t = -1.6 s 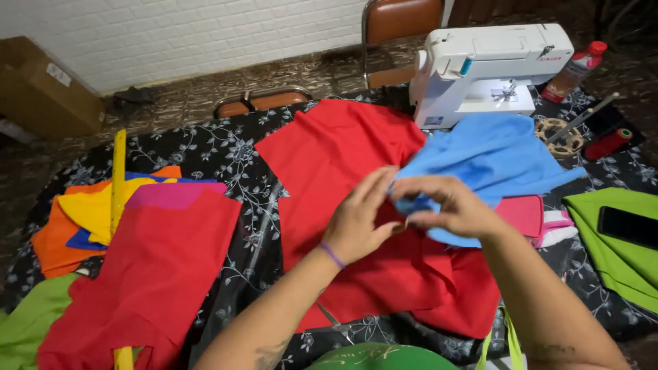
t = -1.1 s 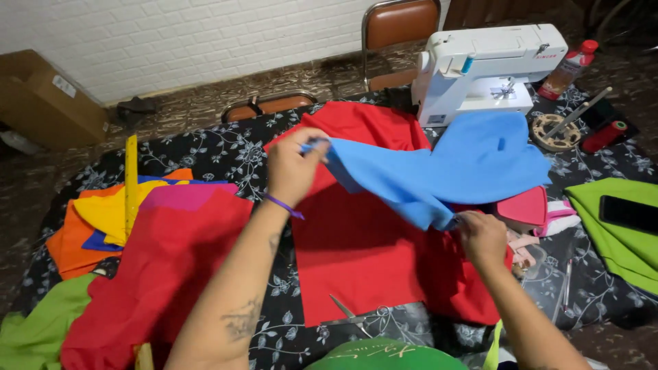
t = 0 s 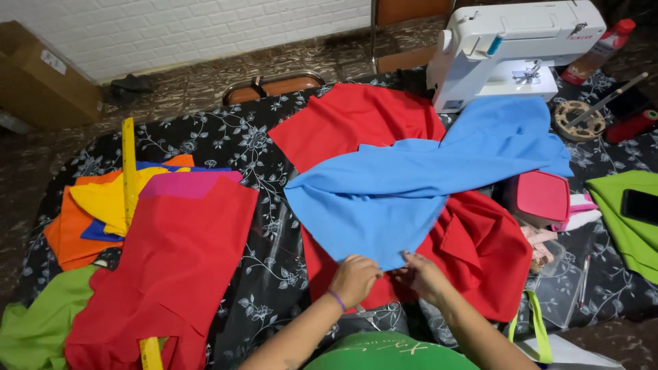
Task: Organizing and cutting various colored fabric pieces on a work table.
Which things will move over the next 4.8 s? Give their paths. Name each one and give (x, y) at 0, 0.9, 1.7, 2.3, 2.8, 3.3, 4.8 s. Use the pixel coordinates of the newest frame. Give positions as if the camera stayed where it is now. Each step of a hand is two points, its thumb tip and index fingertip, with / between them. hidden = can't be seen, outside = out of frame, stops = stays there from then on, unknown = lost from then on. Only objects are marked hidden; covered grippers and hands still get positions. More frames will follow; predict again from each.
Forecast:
large light blue fabric piece: (396, 190) (373, 210) (375, 224) (387, 203) (342, 189) (327, 196) (349, 224)
rectangular red fabric piece: (327, 269) (327, 269) (349, 275) (366, 280) (364, 231) (374, 192) (347, 301)
left hand: (373, 275)/(383, 276) (262, 320)/(271, 316) (316, 315)/(308, 328) (306, 247)/(294, 247) (282, 227)/(286, 231) (334, 277)/(357, 273) (257, 295)/(254, 300)
right hand: (404, 252)/(400, 258) (441, 228)/(444, 227) (478, 265)/(483, 259) (477, 203)/(481, 200) (441, 121)/(453, 132) (410, 83)/(425, 92) (440, 270)/(446, 271)

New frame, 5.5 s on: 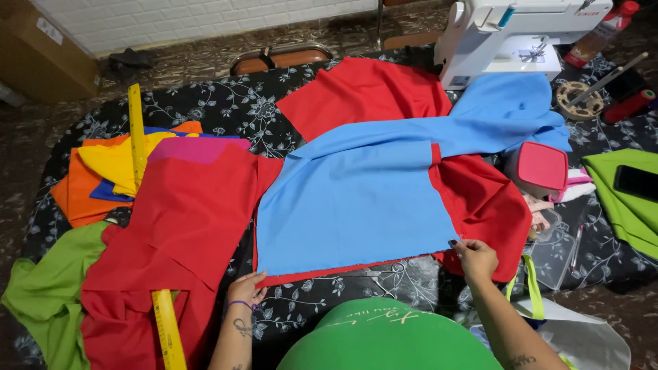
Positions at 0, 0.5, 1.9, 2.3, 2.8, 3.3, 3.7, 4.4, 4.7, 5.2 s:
large light blue fabric piece: (360, 200) (359, 194) (362, 207) (392, 221) (407, 160) outside (311, 119) (322, 162) stops
rectangular red fabric piece: (355, 268) (349, 272) (363, 286) (396, 311) (330, 62) outside (328, 207) (330, 266) (331, 266) (336, 268)
left hand: (267, 272)/(261, 271) (267, 275)/(261, 273) (254, 280)/(242, 279) (208, 266)/(202, 256) outside outside (207, 232)/(205, 227) (241, 282)/(234, 278) (242, 278)/(237, 279) (245, 280)/(242, 280)
right hand: (455, 241)/(458, 245) (457, 248)/(471, 247) (474, 255)/(472, 255) (552, 225)/(550, 217) outside outside (452, 164)/(457, 161) (429, 229)/(432, 232) (433, 224)/(443, 220) (429, 229)/(436, 232)

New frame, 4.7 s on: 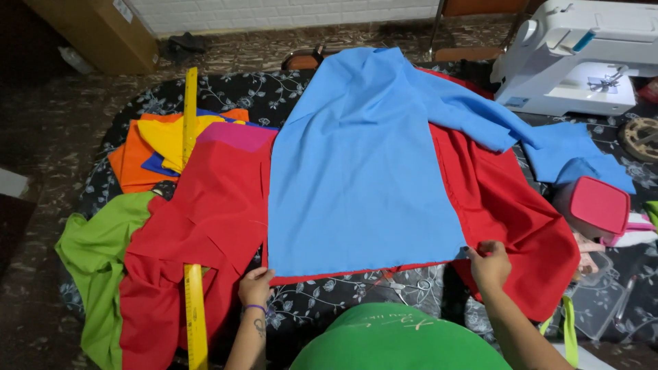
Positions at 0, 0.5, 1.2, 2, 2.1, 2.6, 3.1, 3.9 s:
rectangular red fabric piece: (360, 272) (363, 275) (375, 276) (373, 276) (373, 275) (368, 278) (367, 277) (345, 280)
left hand: (273, 269)/(267, 269) (275, 271)/(271, 271) (279, 281)/(275, 280) (280, 282)/(275, 282) (280, 283)/(275, 282) (278, 283)/(273, 282) (279, 284)/(273, 283) (279, 278)/(272, 280)
right hand: (469, 248)/(480, 246) (464, 252)/(470, 256) (472, 251)/(477, 256) (469, 252)/(476, 259) (471, 254)/(478, 261) (476, 255)/(477, 244) (474, 253)/(478, 246) (416, 291)/(407, 275)

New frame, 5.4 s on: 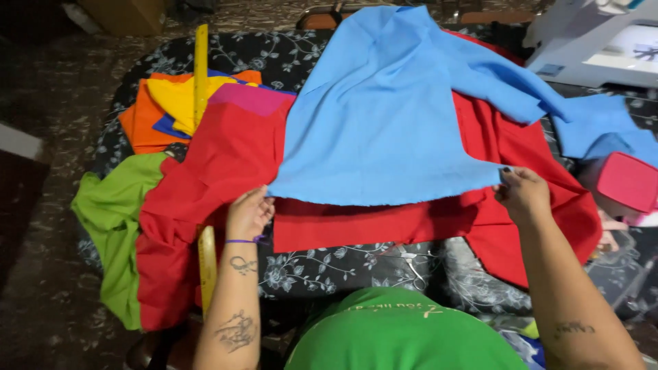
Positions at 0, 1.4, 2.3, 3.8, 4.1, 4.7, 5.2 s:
large light blue fabric piece: (378, 118) (367, 115) (360, 112) (360, 105) (362, 108) (364, 102) (374, 104)
rectangular red fabric piece: (365, 224) (398, 212) (377, 213) (367, 216) (367, 216) (381, 212) (391, 207)
left hand: (266, 187)/(261, 188) (301, 235)/(287, 226) (384, 249)/(391, 247) (294, 243)/(285, 229) (287, 238)/(285, 231) (313, 241)/(315, 243) (314, 237)/(314, 232)
right hand: (502, 167)/(503, 172) (421, 248)/(441, 257) (405, 223)/(413, 228) (429, 170)/(420, 148) (440, 162)/(444, 149) (449, 166)/(448, 165) (444, 164)/(449, 161)

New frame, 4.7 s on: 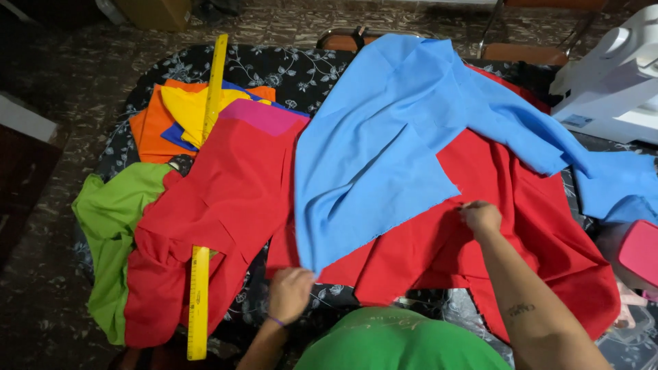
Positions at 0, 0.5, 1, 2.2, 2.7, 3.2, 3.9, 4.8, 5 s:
large light blue fabric piece: (380, 144) (390, 147) (389, 154) (392, 151) (399, 188) (438, 105) (383, 178) (368, 171) (370, 162)
rectangular red fabric piece: (386, 257) (397, 258) (390, 264) (366, 276) (366, 276) (366, 276) (366, 276) (366, 276) (446, 231)
left hand: (311, 277)/(314, 278) (313, 274)/(313, 268) (296, 277)/(300, 272) (285, 268)/(292, 262) (283, 288)/(291, 291) (219, 99)/(224, 101) (278, 260)/(284, 258) (389, 261)/(402, 230) (388, 247)/(399, 231)
right hand: (462, 211)/(461, 210) (456, 208)/(462, 205) (451, 221)/(479, 219) (460, 197)/(467, 202) (494, 305)/(492, 300) (620, 160)/(640, 156) (483, 264)/(486, 269) (398, 248)/(406, 258) (410, 244)/(411, 247)

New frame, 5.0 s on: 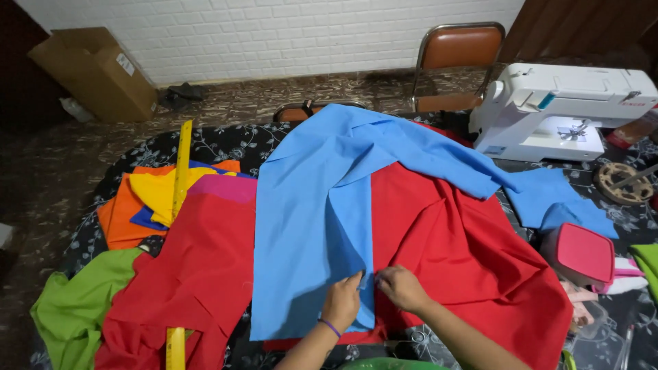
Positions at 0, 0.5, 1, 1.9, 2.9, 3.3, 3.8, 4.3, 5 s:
large light blue fabric piece: (324, 211) (327, 206) (348, 213) (365, 225) (360, 233) (356, 229) stops
rectangular red fabric piece: (385, 257) (406, 250) (467, 244) (506, 248) (415, 335) (267, 320) (258, 322) hidden hidden
left hand: (357, 288)/(364, 270) (379, 283)/(388, 263) (444, 296)/(456, 279) (459, 327)/(463, 305) (280, 332)/(269, 328) (284, 337)/(271, 327) (278, 339)/(279, 339) (262, 348)/(262, 348) (280, 348)/(268, 349)
right hand: (376, 280)/(378, 284) (393, 304)/(414, 298) (469, 311)/(482, 311) (481, 308)/(487, 300) (484, 309)/(487, 314) (477, 317)/(483, 316) (473, 313)/(476, 315) (464, 323)/(469, 334) (451, 307)/(459, 315)

